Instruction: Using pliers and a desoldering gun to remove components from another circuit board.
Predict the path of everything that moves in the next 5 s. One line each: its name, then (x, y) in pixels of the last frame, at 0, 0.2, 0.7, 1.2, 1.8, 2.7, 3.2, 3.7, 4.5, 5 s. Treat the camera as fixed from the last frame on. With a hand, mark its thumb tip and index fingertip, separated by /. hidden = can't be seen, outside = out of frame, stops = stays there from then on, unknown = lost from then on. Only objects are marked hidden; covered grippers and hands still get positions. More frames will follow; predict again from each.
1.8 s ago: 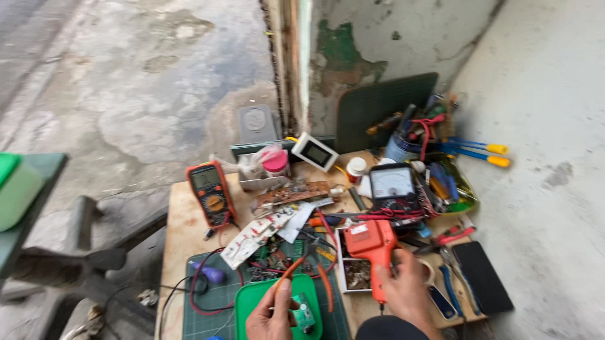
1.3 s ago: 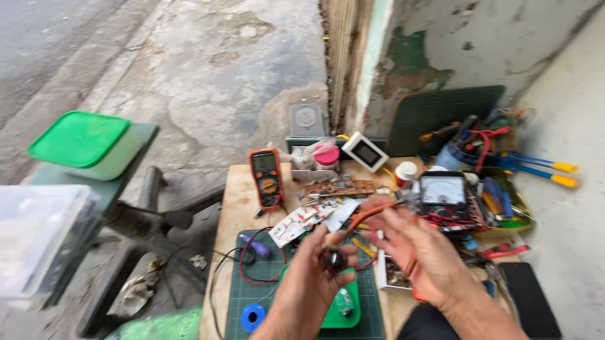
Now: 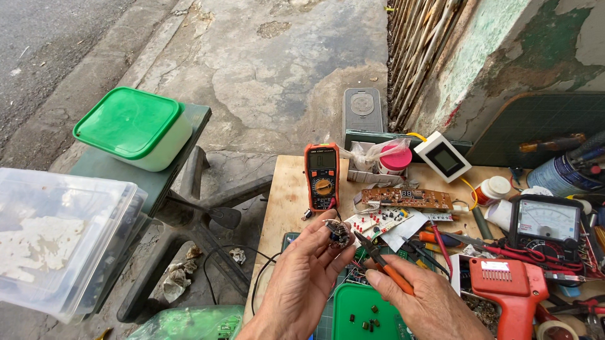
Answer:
orange-handled cutting pliers: (383, 263) (382, 264) (394, 252) (417, 239) (417, 235) (409, 239) (398, 262) (406, 255) (407, 233) (416, 227)
small round circuit board: (338, 233) (339, 231) (345, 230) (371, 243) (373, 247) (368, 246) (353, 237) (355, 233) (372, 257) (376, 254)
left hand: (326, 229)/(334, 212) (327, 226)/(333, 211) (335, 231)/(334, 220) (364, 251)/(366, 228) (367, 254)/(367, 232) (356, 243)/(361, 231) (340, 236)/(343, 225) (353, 240)/(349, 218) (369, 268)/(371, 229) (367, 257)/(370, 234)
right hand: (372, 277)/(367, 272) (372, 276)/(367, 272) (381, 262)/(375, 259) (389, 255)/(392, 245) (392, 256)/(393, 251) (389, 255)/(380, 257) (388, 275)/(389, 270) (394, 265)/(392, 260) (386, 246)/(385, 246) (389, 253)/(388, 242)

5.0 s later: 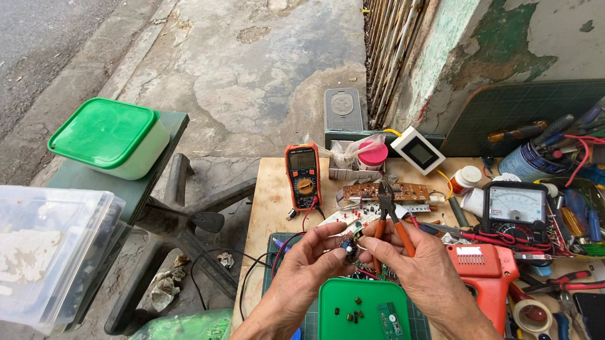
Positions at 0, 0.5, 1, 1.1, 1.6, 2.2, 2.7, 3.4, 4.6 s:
orange-handled cutting pliers: (389, 218) (384, 221) (393, 225) (397, 226) (419, 286) (405, 288) (402, 288) (403, 288) (404, 298)
small round circuit board: (353, 246) (342, 244) (360, 247) (362, 247) (365, 255) (366, 257) (364, 257) (370, 260) (373, 273)
left hand: (343, 249)/(347, 228) (334, 244)/(339, 227) (353, 250)/(359, 231) (356, 249)/(359, 228) (353, 255)/(355, 249) (355, 259)/(354, 251) (353, 258)/(352, 250) (360, 261)/(357, 253) (367, 260)/(378, 258)
right hand: (365, 244)/(364, 234) (358, 249)/(353, 231) (371, 244)/(369, 250) (375, 242)/(375, 250) (407, 297)/(398, 284) (398, 299)/(402, 281) (393, 298)/(393, 284) (392, 295)/(407, 307) (392, 305)/(407, 308)

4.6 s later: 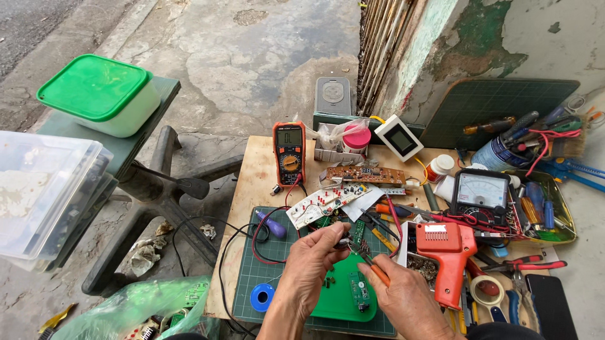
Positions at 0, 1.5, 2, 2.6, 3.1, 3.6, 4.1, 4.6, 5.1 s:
orange-handled cutting pliers: (372, 267) (373, 272) (388, 246) (380, 242) (363, 263) stops
small round circuit board: (345, 239) (339, 248) (340, 241) (317, 238) (318, 234) (320, 236) (324, 236) stops
left hand: (340, 226)/(351, 227) (334, 233)/(347, 237) (334, 234)/(338, 229) (306, 237)/(310, 228) (307, 234)/(313, 231) (310, 236)/(317, 236) (313, 234)/(321, 227) stops
right hand: (361, 273)/(374, 276) (361, 278)/(383, 288) (374, 248)/(373, 273) (370, 251)/(362, 252) (354, 270)/(352, 256) (352, 271)/(352, 254) (351, 272)/(351, 258) (352, 275)/(351, 275) (353, 274)/(358, 268)

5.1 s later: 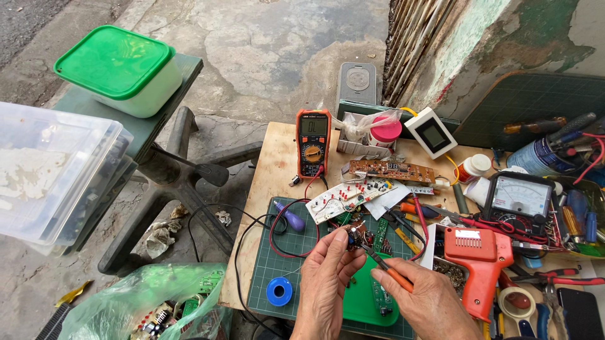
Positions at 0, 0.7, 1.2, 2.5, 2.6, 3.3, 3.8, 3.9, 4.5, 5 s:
orange-handled cutting pliers: (388, 269) (393, 270) (396, 269) (379, 272) (379, 271) (381, 274) (384, 276) (383, 277) (383, 277) (406, 255)
small round circuit board: (354, 239) (360, 236) (362, 233) (348, 240) (348, 240) (351, 243) (355, 247) (354, 247) (352, 246) (363, 250)
left hand: (342, 234)/(347, 229) (348, 234)/(353, 227) (355, 239)/(358, 227) (339, 239)/(344, 235) (339, 238)/(345, 235) (344, 236)/(347, 244) (347, 236)/(350, 246) (349, 236)/(351, 247) (346, 237)/(348, 245) (353, 245)/(359, 235)
right hand: (377, 276)/(381, 270) (381, 276)/(388, 265) (382, 274)/(387, 263) (372, 279)/(386, 279) (373, 278)/(387, 277) (373, 280)/(390, 285) (374, 283)/(390, 293) (374, 284)/(389, 290) (374, 285)/(390, 295) (389, 253)/(385, 273)

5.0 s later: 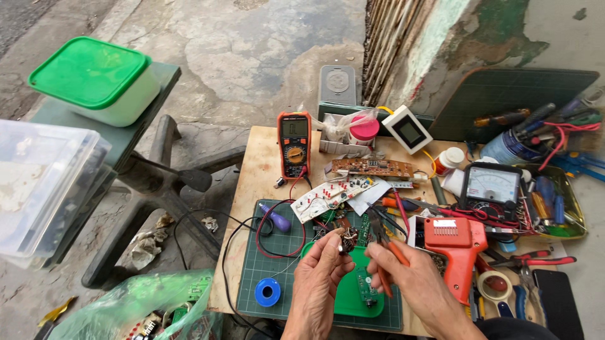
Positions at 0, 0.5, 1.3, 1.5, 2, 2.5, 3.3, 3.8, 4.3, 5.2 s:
orange-handled cutting pliers: (386, 246) (391, 234) (375, 239) (377, 240) (379, 246) (377, 245) (373, 264) (366, 274) (366, 267) (368, 264)
small round circuit board: (346, 244) (361, 245) (351, 248) (352, 246) (354, 242) (355, 244) (335, 245) (328, 241) stops
left hand: (335, 240)/(342, 230) (355, 253)/(357, 240) (352, 253)/(350, 242) (352, 254)/(352, 241) (351, 252)/(348, 249) (353, 252)/(350, 254) (333, 248)/(329, 236) (326, 243)/(317, 234) (325, 245)/(323, 236) (321, 244)/(325, 235)
right hand: (370, 245)/(367, 265) (370, 240)/(367, 244) (356, 252)/(359, 247) (359, 253)/(365, 249) (362, 255)/(370, 246) (364, 254)/(373, 246) (366, 272)/(361, 265) (354, 277)/(360, 294) (357, 274)/(364, 284) (358, 271)/(362, 260)

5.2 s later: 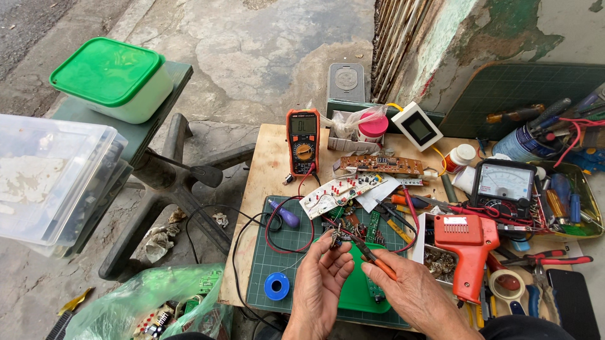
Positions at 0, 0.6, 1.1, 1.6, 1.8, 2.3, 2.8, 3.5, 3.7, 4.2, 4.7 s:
orange-handled cutting pliers: (375, 261) (376, 262) (395, 234) (390, 232) (390, 232) (389, 235) (394, 232) (395, 231) (394, 230) stops
small round circuit board: (338, 238) (335, 238) (353, 240) (356, 243) (356, 242) (356, 241) (356, 249) (355, 248) stops
left hand: (328, 240)/(333, 231) (326, 236)/(330, 246) (350, 244)/(347, 233) (355, 247)/(351, 233) (355, 248)/(351, 234) (358, 249)/(352, 237) (357, 249)/(351, 243) (355, 248)/(350, 245) (354, 248)/(350, 245) (350, 246)/(350, 237) (354, 248)/(348, 238)
right hand: (365, 267)/(369, 256) (365, 269)/(368, 259) (373, 246)/(373, 235) (369, 250)/(372, 237) (368, 251)/(372, 237) (370, 252)/(373, 242) (372, 247)/(375, 234) (376, 244)/(375, 232) (376, 244)/(374, 230) (369, 245)/(370, 236) (370, 247)/(371, 235)

